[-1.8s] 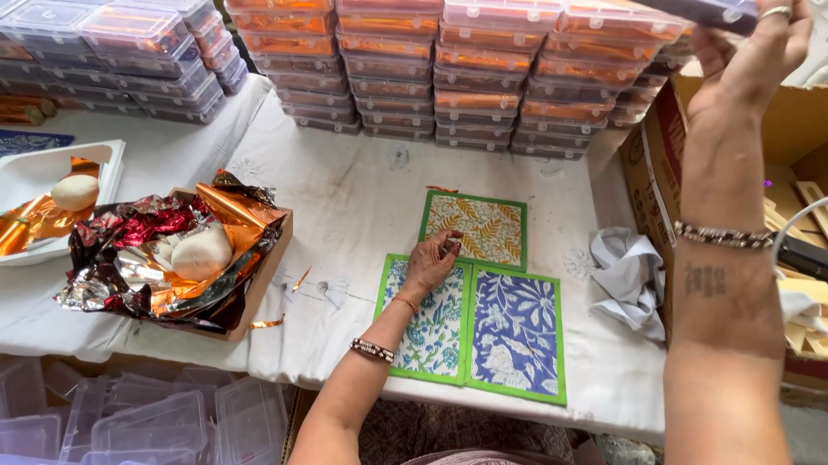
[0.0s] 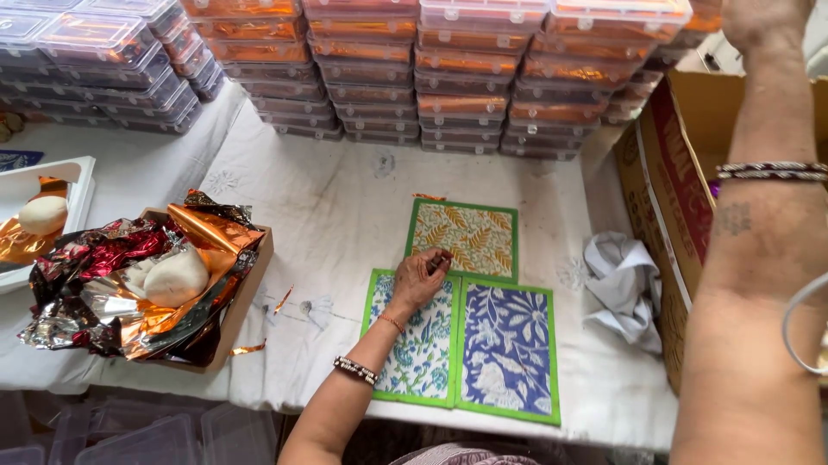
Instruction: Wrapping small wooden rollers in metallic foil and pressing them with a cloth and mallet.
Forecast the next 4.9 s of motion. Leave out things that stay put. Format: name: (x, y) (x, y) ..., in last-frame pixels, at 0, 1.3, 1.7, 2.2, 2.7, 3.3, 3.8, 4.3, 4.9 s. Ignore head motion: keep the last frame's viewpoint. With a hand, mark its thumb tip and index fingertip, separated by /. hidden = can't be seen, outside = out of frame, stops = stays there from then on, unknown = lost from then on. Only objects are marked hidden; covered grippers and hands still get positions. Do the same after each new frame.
slotted wooden block: hidden hidden hidden hidden hidden outside outside (680, 285) (489, 297)
slotted wooden block: hidden outside outside hidden hidden outside outside (777, 322) (553, 325)

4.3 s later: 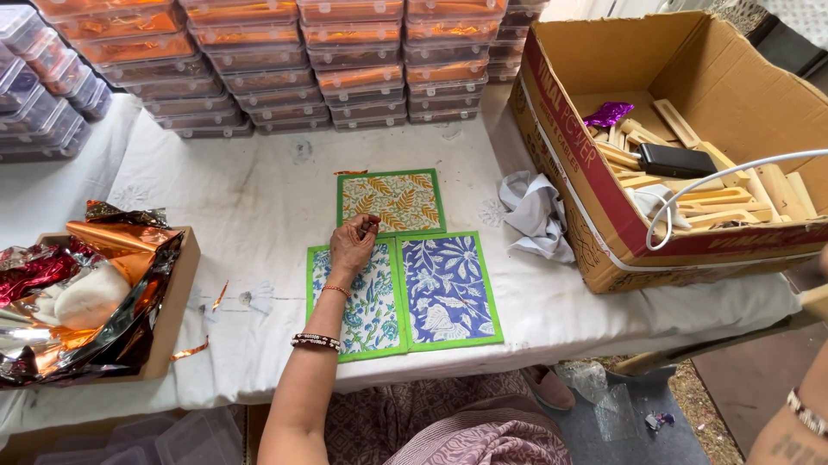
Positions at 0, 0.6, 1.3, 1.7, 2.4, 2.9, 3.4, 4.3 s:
slotted wooden block: (578, 196) (422, 238) (387, 199) (391, 202) (401, 224) stops
slotted wooden block: (630, 186) (465, 226) (428, 195) (431, 191) (429, 254) (815, 183) (771, 161) hidden
left hand: (376, 224)/(377, 219) (369, 216)/(381, 216) (345, 195)/(371, 203) (352, 207)/(360, 199) (370, 220)/(370, 204) (373, 222)/(374, 207) (376, 223)/(379, 209) (378, 223)/(381, 210)
right hand: (778, 230)/(767, 213) (459, 236)/(451, 229) (418, 196)/(414, 187) (425, 187)/(420, 178) (432, 265)/(426, 264) (811, 220)/(794, 215) (776, 178)/(787, 167) (742, 210)/(728, 202)

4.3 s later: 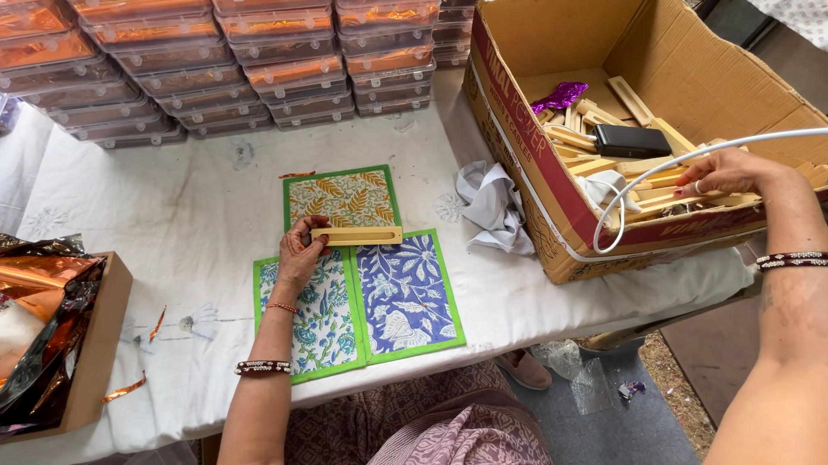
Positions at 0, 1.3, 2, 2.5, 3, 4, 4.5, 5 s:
slotted wooden block: (356, 236) (351, 226) (343, 232) (355, 228) (349, 218) (349, 230) (346, 236) (352, 228)
slotted wooden block: hidden hidden (336, 223) (349, 215) (342, 205) (343, 219) (339, 228) (347, 219)
white cloth: (493, 205) (493, 205) (493, 205) (493, 205) (486, 198) (366, 206) (346, 205) (372, 191)
left hand: (326, 235)/(329, 220) (322, 229)/(322, 217) (295, 216)/(318, 212) (325, 221)/(321, 213) (325, 222)/(314, 212) (340, 238)/(329, 221) (337, 245)/(309, 196) (344, 245)/(314, 194)
right hand: (692, 194)/(679, 186) (678, 323)/(691, 324) (349, 227)/(354, 225) (400, 191)/(409, 183) (483, 212)/(484, 192) (385, 212)/(382, 198) (372, 214)/(360, 198) (394, 205)/(384, 194)

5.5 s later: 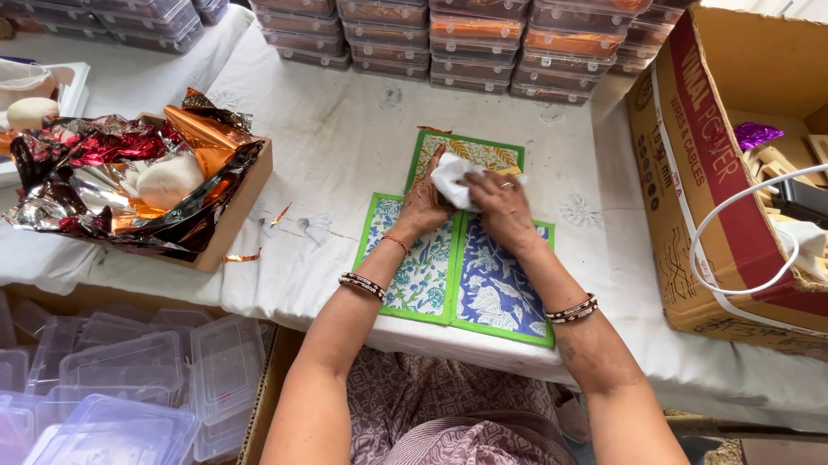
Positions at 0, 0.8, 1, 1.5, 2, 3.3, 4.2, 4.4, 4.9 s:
slotted wooden block: (476, 191) (478, 189) (479, 188) (478, 184) (468, 211) (491, 170) (457, 181) (461, 181) (463, 194)
slotted wooden block: (478, 181) (477, 178) (477, 177) (476, 174) (450, 181) stops
white cloth: (457, 180) (464, 175) (519, 155) (536, 146) (473, 162) (483, 179) (474, 176) (482, 168) (487, 165)
left hand: (463, 206)/(439, 143) (461, 206)/(450, 149) (458, 195)/(452, 160) (458, 195)/(450, 174) (467, 201)/(470, 192) (472, 195)/(477, 181) (442, 167)/(439, 162) (437, 171)/(434, 171) (468, 208)/(460, 204)
right hand: (481, 198)/(464, 181) (491, 198)/(473, 184) (521, 186)/(521, 167) (544, 180)/(541, 156) (483, 186)/(480, 169) (503, 177)/(497, 168) (478, 201)/(490, 178) (493, 197)/(497, 171) (510, 188)/(504, 158)

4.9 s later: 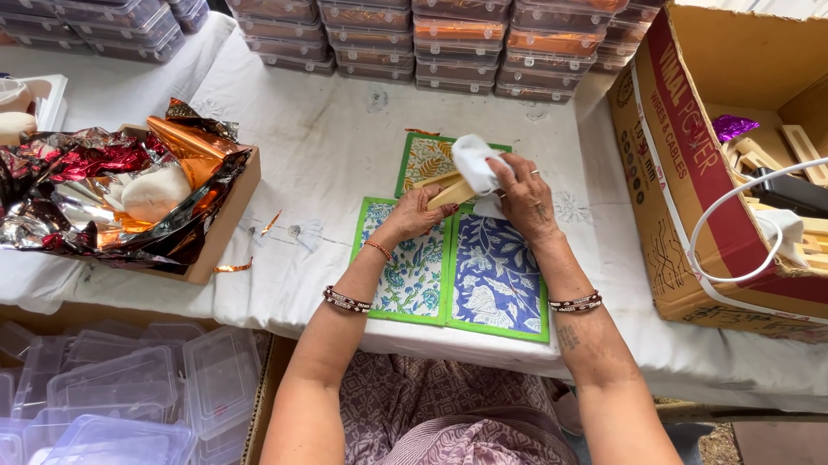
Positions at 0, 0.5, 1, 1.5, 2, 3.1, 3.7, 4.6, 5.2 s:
slotted wooden block: (454, 194) (483, 177) (471, 193) (451, 215) stops
slotted wooden block: (437, 181) (437, 181) (437, 181) (454, 175) hidden (496, 175) (462, 178) (465, 163) (412, 175)
white cloth: (476, 165) (415, 195) (542, 147) (531, 149) (431, 181) (425, 201) (517, 152) (506, 159) (447, 184)
left hand: (459, 208)/(451, 206) (454, 221)/(454, 201) (463, 223)/(449, 198) (426, 192)/(421, 167) (441, 195)/(439, 183) (453, 196)/(453, 183) (438, 182)/(443, 187) (451, 183)/(460, 185) (435, 178)/(433, 164)
right hand: (499, 188)/(492, 159) (444, 217)/(443, 186) (541, 155)/(547, 165) (532, 158)/(538, 162) (464, 196)/(456, 172) (453, 207)/(448, 192) (517, 178)/(529, 159) (494, 180)/(498, 165) (480, 214)/(456, 181)

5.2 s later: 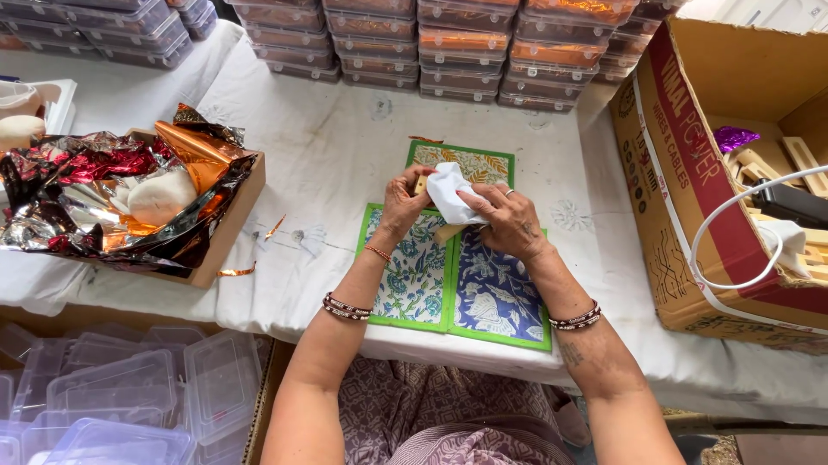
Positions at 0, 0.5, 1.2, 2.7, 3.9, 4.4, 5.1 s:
slotted wooden block: (449, 232) (449, 232) hidden (486, 210) (476, 213) (467, 215) (461, 212)
slotted wooden block: (424, 186) (422, 187) (518, 201) (469, 201) (470, 201) (461, 205) (459, 199)
white cloth: (453, 192) (454, 194) (420, 209) (518, 160) (509, 162) (484, 184) (547, 185)
left hand: (441, 186)/(439, 172) (438, 182)/(439, 174) (427, 188)/(449, 183) (470, 225)/(459, 202) (457, 224)/(445, 202) (454, 227)/(443, 206) (453, 223)/(437, 184)
right hand: (486, 223)/(462, 190) (489, 218)/(458, 195) (436, 230)/(436, 201) (525, 176)/(534, 165) (521, 180)/(524, 168) (498, 201)/(498, 190) (468, 219)/(476, 184)

